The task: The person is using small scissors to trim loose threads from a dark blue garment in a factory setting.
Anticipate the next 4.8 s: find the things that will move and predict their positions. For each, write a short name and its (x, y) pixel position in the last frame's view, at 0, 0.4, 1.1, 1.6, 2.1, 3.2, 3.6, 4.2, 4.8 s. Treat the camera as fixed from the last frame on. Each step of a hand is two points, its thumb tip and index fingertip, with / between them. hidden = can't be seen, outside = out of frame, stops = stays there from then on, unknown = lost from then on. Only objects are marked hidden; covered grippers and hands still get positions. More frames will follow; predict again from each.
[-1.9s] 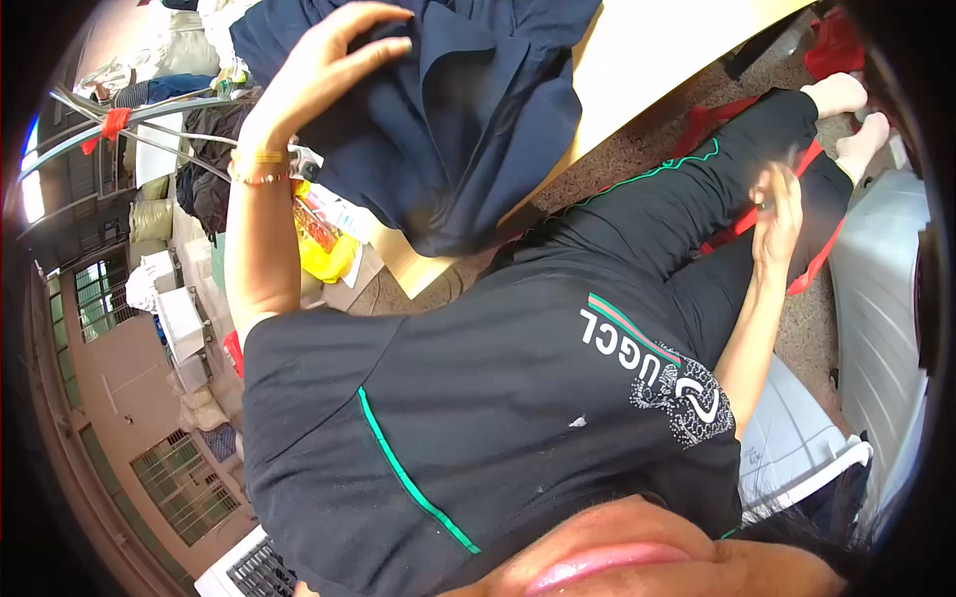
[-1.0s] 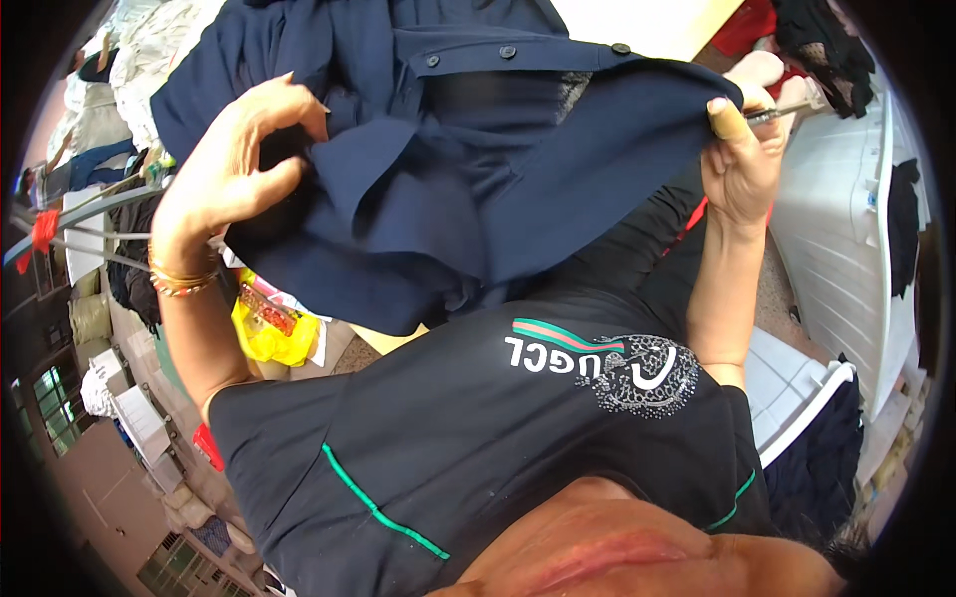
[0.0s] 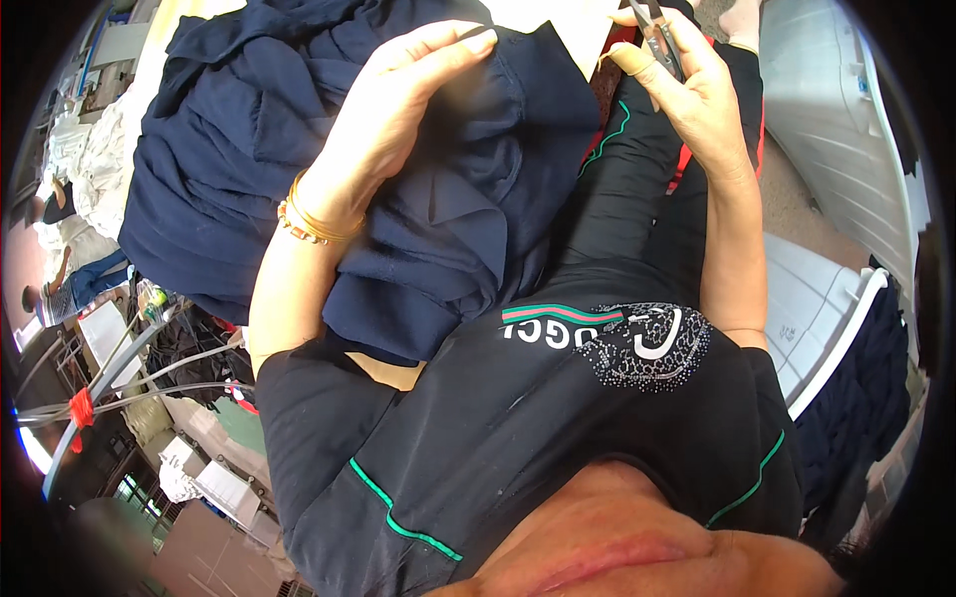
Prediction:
dark blue buttoned garment: (358, 179) (353, 183) (356, 183) (373, 194) (318, 224) (337, 201) (342, 201) (338, 200) (339, 183)
small thread snips: (657, 37) (591, 76) (571, 77) (609, 54) (507, 53) outside outside (446, 41) (469, 66)
left hand: (481, 49)/(503, 41) (479, 58)/(504, 48) (489, 72)/(514, 58) (440, 66)/(453, 53) (357, 85)/(384, 81) (370, 58)/(381, 46) (422, 64)/(403, 35) (381, 57)/(395, 42) (403, 74)/(400, 41)
right hand: (623, 57)/(624, 25) (569, 107)/(566, 49) (557, 102)/(551, 59) (558, 66)/(549, 38) (506, 76)/(490, 28) outside outside (446, 59)/(425, 21) (445, 112)/(422, 67)

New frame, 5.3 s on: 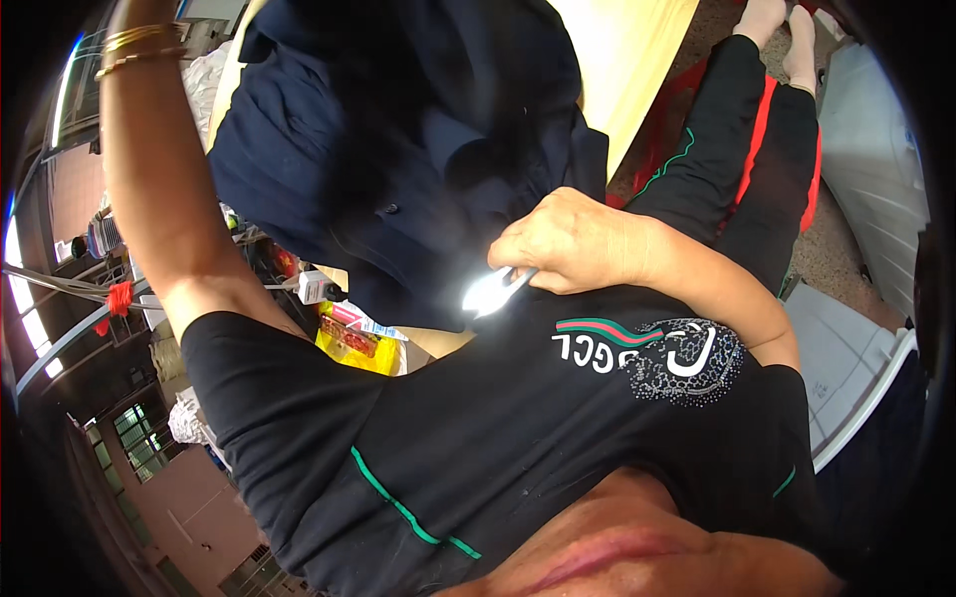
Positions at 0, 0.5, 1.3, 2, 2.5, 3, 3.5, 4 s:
dark blue buttoned garment: (429, 160) (440, 171) (432, 198) (393, 133) (444, 163) (444, 163) (459, 151) (437, 139)
small thread snips: (500, 287) (539, 217) (636, 57) (684, 139) (793, 22) (736, 74) (717, 72) (623, 95)
right hand: (528, 269)/(510, 261) (540, 230)/(528, 206) (610, 81)/(608, 81) (635, 164)/(628, 159) (788, 53)/(771, 44) (723, 88)/(702, 77) (695, 72)/(702, 96) (624, 114)/(616, 63)

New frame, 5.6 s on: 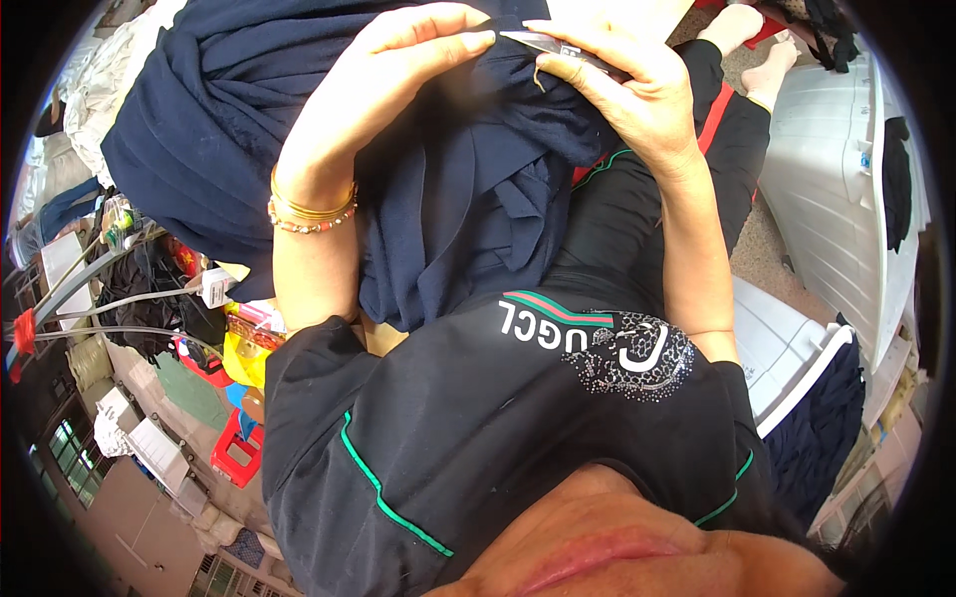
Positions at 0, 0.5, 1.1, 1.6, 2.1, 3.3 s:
dark blue buttoned garment: (373, 157) (369, 166) (365, 176) (359, 213) (455, 227) (458, 165)
small thread snips: (560, 51) (703, 64) (611, 101) (576, 103) (907, 250) (657, 112)
right hand: (549, 71)/(535, 25) (691, 79)/(697, 46) (581, 111)/(586, 78) (542, 106)/(528, 84) (865, 191)/(882, 177) (626, 93)/(645, 47)

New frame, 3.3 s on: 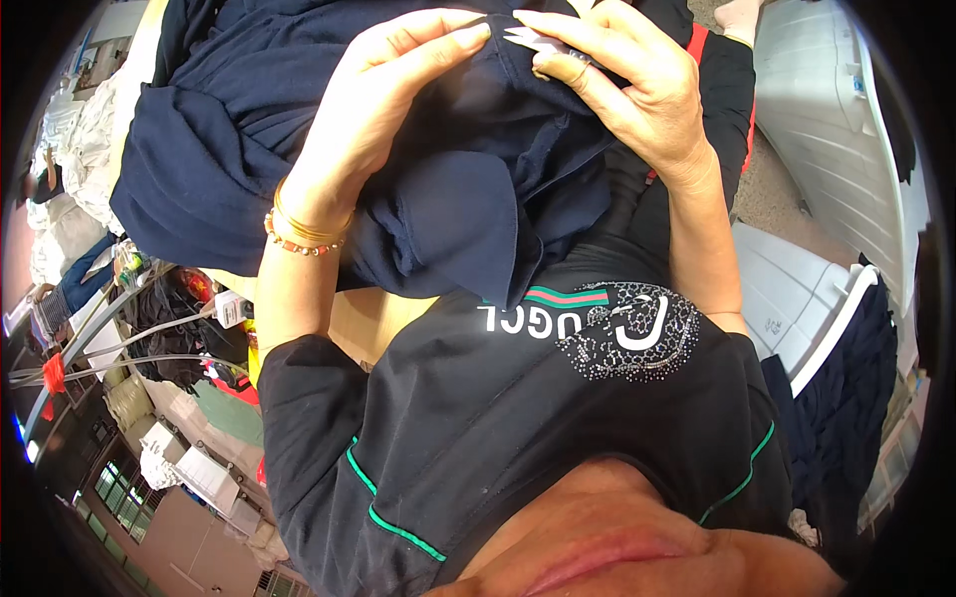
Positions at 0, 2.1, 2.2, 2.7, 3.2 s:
dark blue buttoned garment: (396, 157) (339, 211) (314, 236) (348, 210) (354, 192)
small thread snips: (556, 49) (385, 104) (377, 115) (422, 55) (372, 98)
left hand: (444, 44)/(464, 25) (327, 118)/(347, 107) (307, 166)/(305, 131) (354, 135)/(343, 104) (310, 119)/(326, 101)
right hand: (520, 42)/outside (395, 116)/(360, 73) (389, 128)/(351, 88) (418, 65)/(401, 25) (374, 110)/(343, 71)

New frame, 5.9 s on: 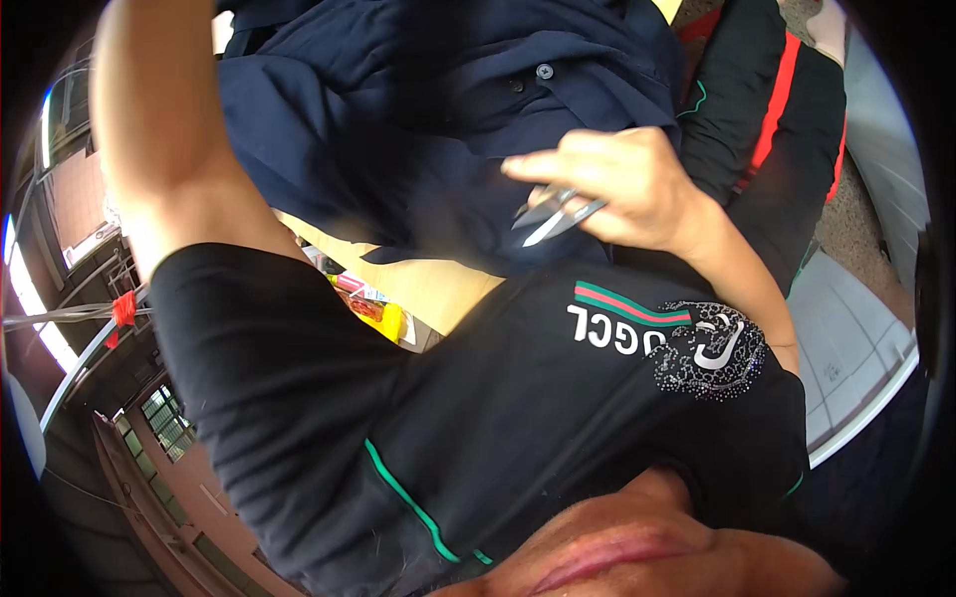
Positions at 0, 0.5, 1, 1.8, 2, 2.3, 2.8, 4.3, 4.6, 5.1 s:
dark blue buttoned garment: hidden (443, 64) (462, 126) (468, 153) (461, 155) (444, 153) (439, 151) (440, 177) (448, 181) (454, 164)
small thread snips: (557, 216) (668, 119) (675, 31) (625, 54) (673, 28) (549, 52) (532, 57) (437, 83) (472, 64) (548, 207)
right hand: (570, 196)/(529, 168) (652, 120)/(649, 111) (641, 39)/outside (577, 57)/(594, 31) (649, 44)/(661, 40) (537, 58)/(513, 4) (524, 71)/(500, 23) (449, 92)/(418, 59) (471, 77)/(446, 48) (551, 223)/(508, 163)

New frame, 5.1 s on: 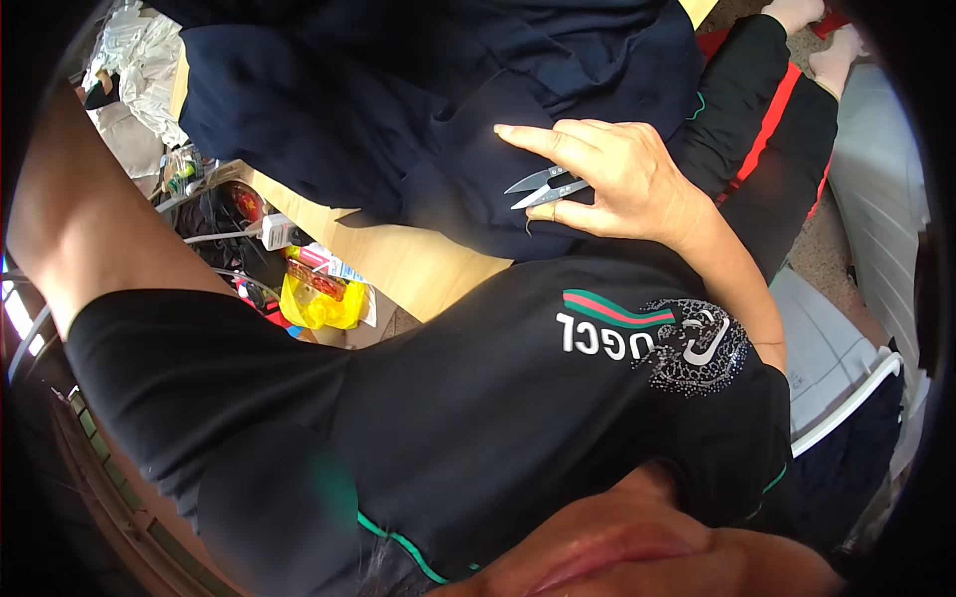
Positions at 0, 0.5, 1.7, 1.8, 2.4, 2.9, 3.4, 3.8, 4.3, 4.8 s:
dark blue buttoned garment: (452, 130) (458, 115) (424, 152) (432, 150) (444, 132) (456, 133) (453, 142) (461, 124) (465, 121) (471, 119)
small thread snips: (550, 185) (552, 160) (657, 206) (651, 226) (596, 130) (646, 266) (622, 124) (709, 136) (669, 85) (601, 58)
right hand: (548, 202)/(514, 134) (550, 164)/(547, 136) (609, 229)/(626, 200) (616, 250)/(627, 224) (567, 139)/(574, 128) (626, 260)/(601, 217) (600, 135)/(592, 120) (717, 137)/(710, 116) (650, 100)/(646, 50) (596, 76)/(589, 17)

